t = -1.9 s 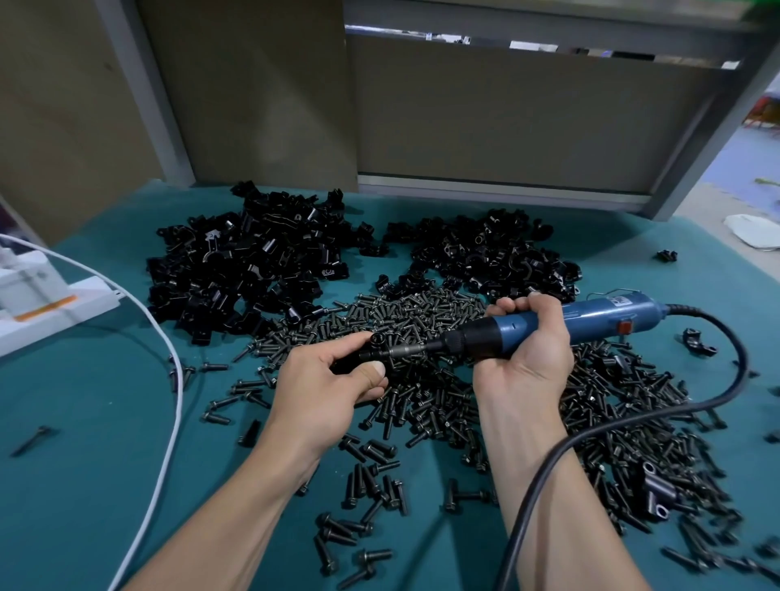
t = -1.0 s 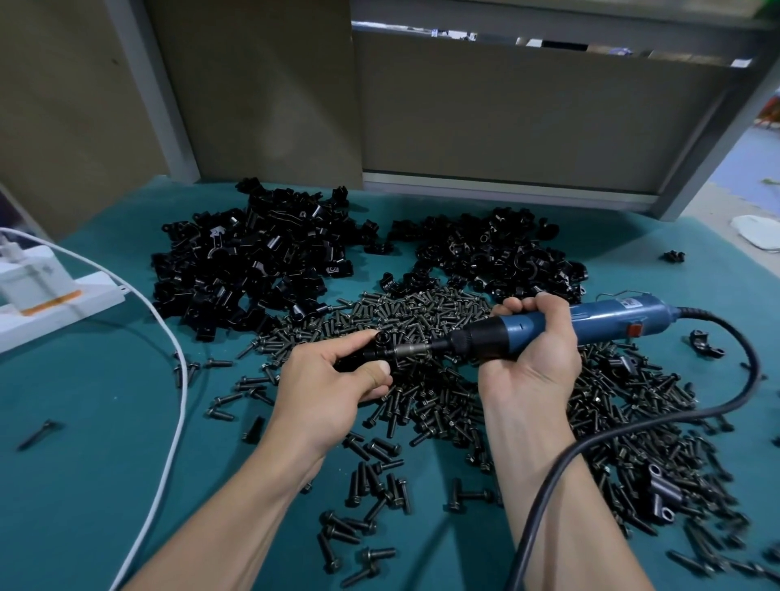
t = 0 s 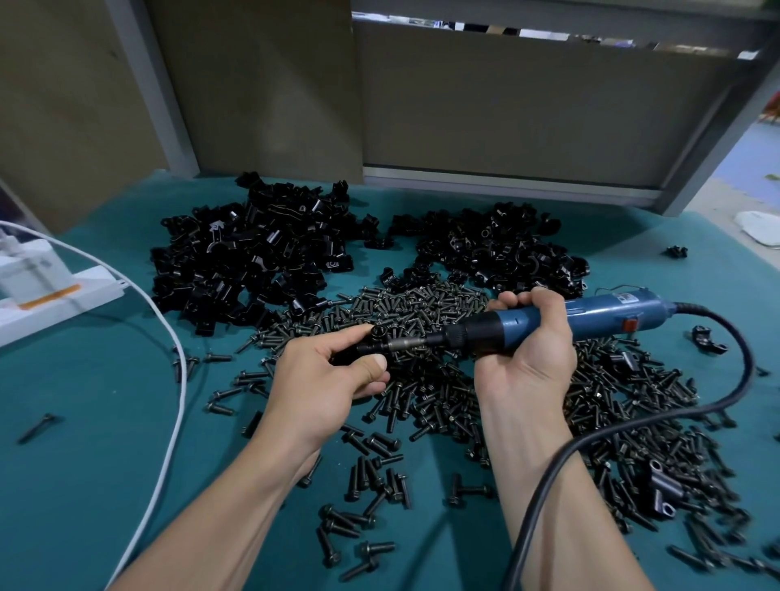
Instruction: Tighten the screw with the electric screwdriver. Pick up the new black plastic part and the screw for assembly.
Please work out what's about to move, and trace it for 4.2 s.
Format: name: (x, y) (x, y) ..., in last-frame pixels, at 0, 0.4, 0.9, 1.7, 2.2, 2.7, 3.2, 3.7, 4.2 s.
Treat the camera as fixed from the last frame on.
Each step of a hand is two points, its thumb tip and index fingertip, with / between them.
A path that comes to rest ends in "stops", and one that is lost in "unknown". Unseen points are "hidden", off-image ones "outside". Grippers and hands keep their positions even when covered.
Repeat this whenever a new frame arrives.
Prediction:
blue electric screwdriver: (546, 320) (543, 324) (545, 331) (520, 320) (500, 320) (499, 338) stops
black plastic clamp body: (361, 352) (361, 350) (368, 351) (354, 345) (399, 364) (373, 330) (383, 330) (317, 307) (329, 312)
left hand: (384, 361)/(373, 320) (384, 361)/(374, 320) (387, 362)/(382, 321) (338, 347)/(366, 312) (420, 363)/(404, 335) (365, 318)/(364, 311) (376, 321)/(383, 308) (310, 298)/(317, 297) (312, 304)/(336, 320)
right hand: (516, 286)/(531, 297) (516, 287)/(529, 298) (523, 293)/(538, 304) (506, 293)/(519, 287) (472, 317)/(515, 305) (395, 346)/(353, 295) (401, 345)/(402, 311) (447, 356)/(442, 343) (414, 399)/(411, 397)

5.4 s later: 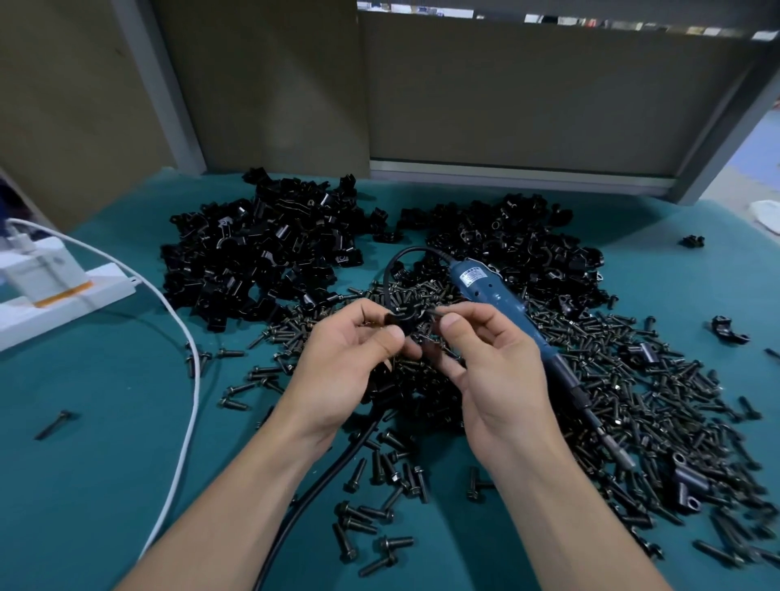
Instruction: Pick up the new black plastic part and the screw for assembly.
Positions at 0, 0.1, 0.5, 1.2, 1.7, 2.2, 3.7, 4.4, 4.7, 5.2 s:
black plastic clamp body: (400, 324) (406, 338) (396, 347) (380, 346) (387, 343) (404, 344) (401, 342) (415, 354) (424, 356) (414, 347)
small curved black plastic clamp cap: (429, 327) (430, 321) (425, 328) (415, 344) (424, 343) (439, 333) (459, 312) (451, 339) (447, 345) (433, 342)
left hand: (402, 334)/(410, 335) (411, 357)/(419, 344) (408, 356)/(421, 326) (374, 329)/(396, 317) (414, 355)/(422, 351) (430, 349)/(444, 324) (423, 367)/(425, 356) (448, 355)/(454, 328) (450, 367)/(442, 299) (437, 357)/(431, 328)
right hand: (437, 320)/(439, 315) (447, 316)/(445, 315) (438, 317)/(438, 320) (423, 319)/(428, 323) (430, 315)/(436, 316) (444, 302)/(454, 302) (464, 292)/(475, 290) (457, 304)/(466, 307) (458, 308)/(465, 319) (445, 311)/(449, 326)

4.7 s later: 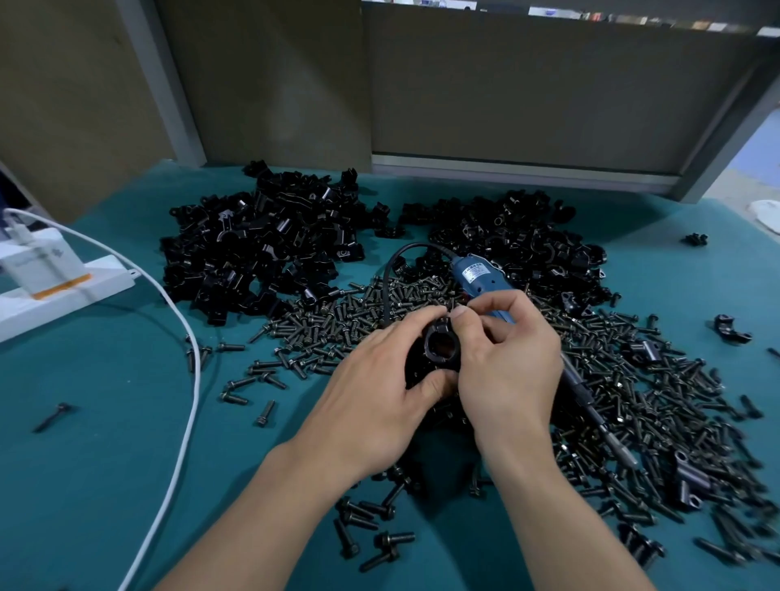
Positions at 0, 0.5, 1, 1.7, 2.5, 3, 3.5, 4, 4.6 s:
black plastic clamp body: (427, 352) (417, 343) (408, 336) (366, 316) (366, 319) (389, 323) (398, 323) (421, 349) (397, 337)
small curved black plastic clamp cap: (450, 341) (435, 338) (426, 331) (426, 327) (432, 324) (434, 322) (431, 327) (440, 368) (453, 316)
left hand: (453, 364)/(446, 296) (440, 353)/(434, 324) (436, 352)/(426, 318) (391, 308)/(390, 262) (413, 328)/(399, 322) (377, 324)/(404, 295) (412, 344)/(406, 253) (453, 365)/(457, 323) (399, 334)/(415, 333)
right hand: (461, 305)/(468, 316) (448, 307)/(452, 322) (432, 318)/(435, 330) (430, 317)/(417, 321) (440, 312)/(424, 315) (439, 310)/(425, 310) (446, 312)/(423, 321) (418, 348)/(392, 345) (464, 312)/(442, 315)

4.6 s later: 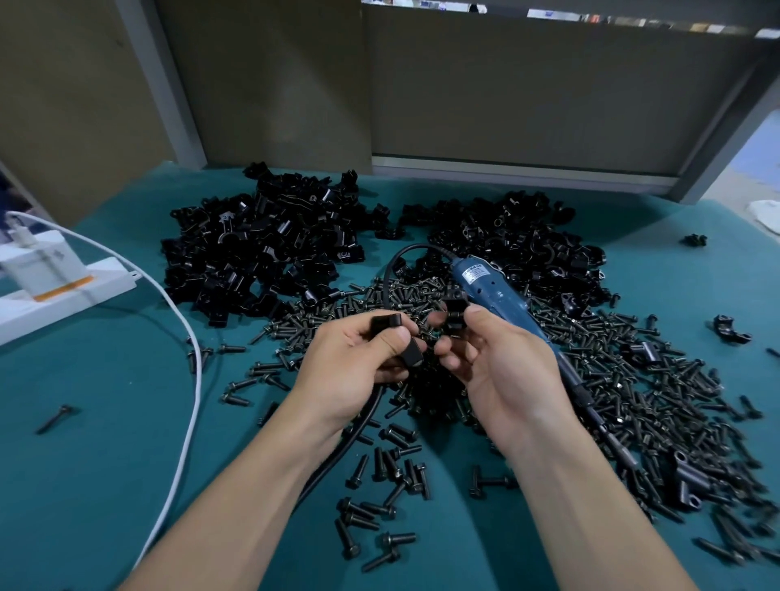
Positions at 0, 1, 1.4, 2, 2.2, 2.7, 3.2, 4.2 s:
black plastic clamp body: (397, 338) (389, 331) (415, 366) (392, 345) (392, 336) (385, 321) stops
small curved black plastic clamp cap: (453, 317) (447, 310) (434, 330) (418, 325) (413, 324) (406, 317) (402, 314) (401, 312)
left hand: (399, 335)/(415, 334) (405, 333)/(419, 329) (427, 363)/(445, 371) (414, 316)/(425, 325) (398, 309)/(419, 316) (397, 310)/(406, 304) (409, 305)/(404, 313) (404, 309)/(411, 286)
right hand: (464, 313)/(442, 316) (454, 305)/(438, 294) (442, 323)/(418, 301) (425, 320)/(415, 295) (419, 317)/(409, 294) (412, 320)/(408, 297) (411, 320)/(405, 302) (408, 326)/(408, 301)

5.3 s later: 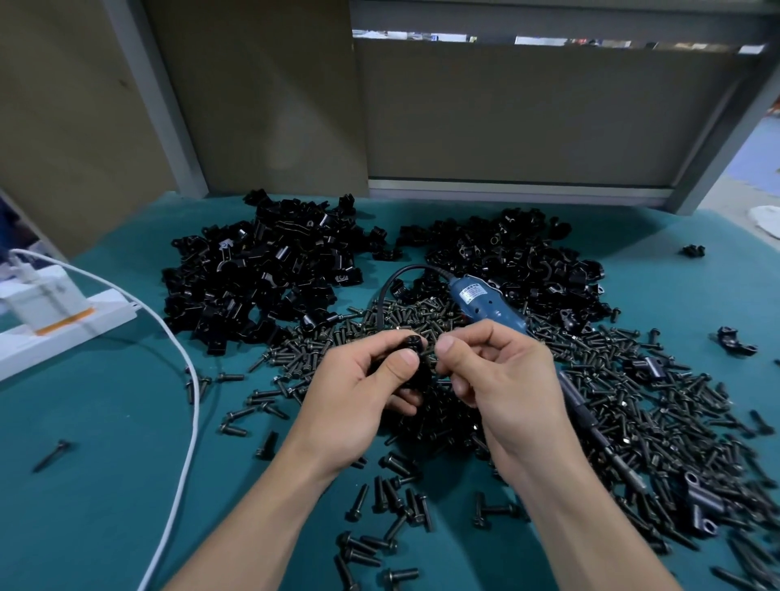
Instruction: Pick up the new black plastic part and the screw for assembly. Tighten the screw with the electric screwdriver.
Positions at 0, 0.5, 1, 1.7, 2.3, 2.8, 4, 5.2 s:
blue electric screwdriver: (523, 349) (523, 349) (523, 349) (523, 349) (523, 349) (523, 349) (516, 348) (560, 341)
black plastic clamp body: (403, 361) (400, 360) (396, 368) (399, 375) (395, 371) (399, 371) (375, 347) (385, 368)
small curved black plastic clamp cap: (418, 356) (417, 352) (414, 360) (419, 367) (413, 361) (417, 362) (390, 338) (400, 363)
dark metal screw: (431, 355) (426, 347) (425, 361) (428, 364) (424, 362) (428, 360) hidden (408, 367)
left hand: (419, 346)/(434, 336) (419, 356)/(425, 331) (414, 363)/(421, 334) (428, 386)/(442, 358) (417, 376)/(436, 348) (427, 380)/(448, 352) (393, 354)/(390, 318) (399, 375)/(408, 350)
right hand: (432, 343)/(439, 348) (428, 328)/(436, 375) (425, 357)/(434, 390) (430, 353)/(449, 396) (427, 342)/(437, 391) (428, 354)/(437, 383) (498, 361)/(515, 308) (544, 306)/(557, 313)

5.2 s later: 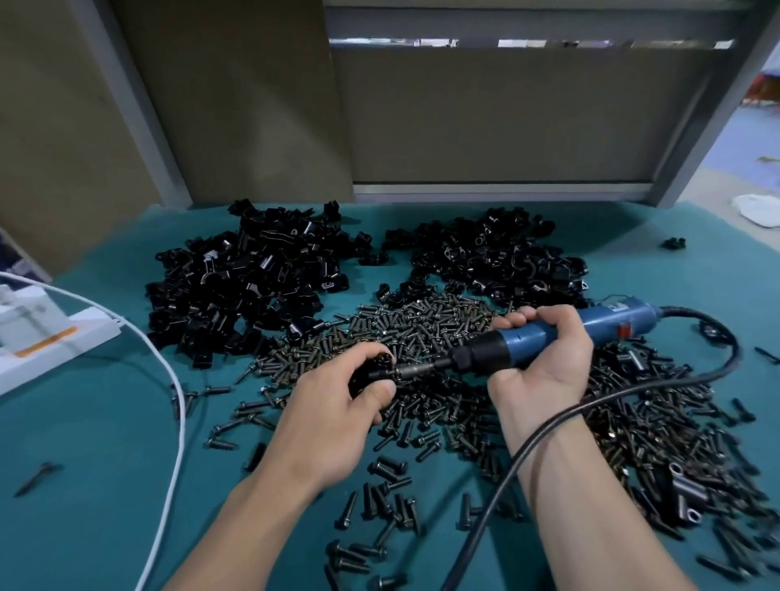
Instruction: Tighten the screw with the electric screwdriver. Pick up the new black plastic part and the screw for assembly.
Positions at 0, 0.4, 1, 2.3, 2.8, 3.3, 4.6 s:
blue electric screwdriver: (542, 339) (538, 342) (529, 343) (526, 326) (537, 310) (485, 315) (481, 353)
black plastic clamp body: (370, 374) (374, 378) (366, 383) (362, 379) (291, 342) (291, 339) (331, 357)
small curved black plastic clamp cap: (385, 368) (389, 372) (377, 374) (370, 372) (298, 336) (299, 334) (343, 354)
dark metal screw: (394, 372) (397, 374) (385, 376) (373, 372) hidden hidden hidden
left hand: (385, 380)/(393, 355) (386, 384)/(398, 362) (394, 392)/(397, 376) (387, 394)/(371, 397) (323, 335)/(329, 339) (317, 325)/(322, 337) (362, 363)/(350, 341)
right hand: (525, 305)/(538, 311) (527, 306)/(538, 309) (513, 307)/(527, 306) (509, 300)/(516, 277) (523, 279)/(534, 278) (446, 323)/(477, 291) (465, 399)/(448, 403)

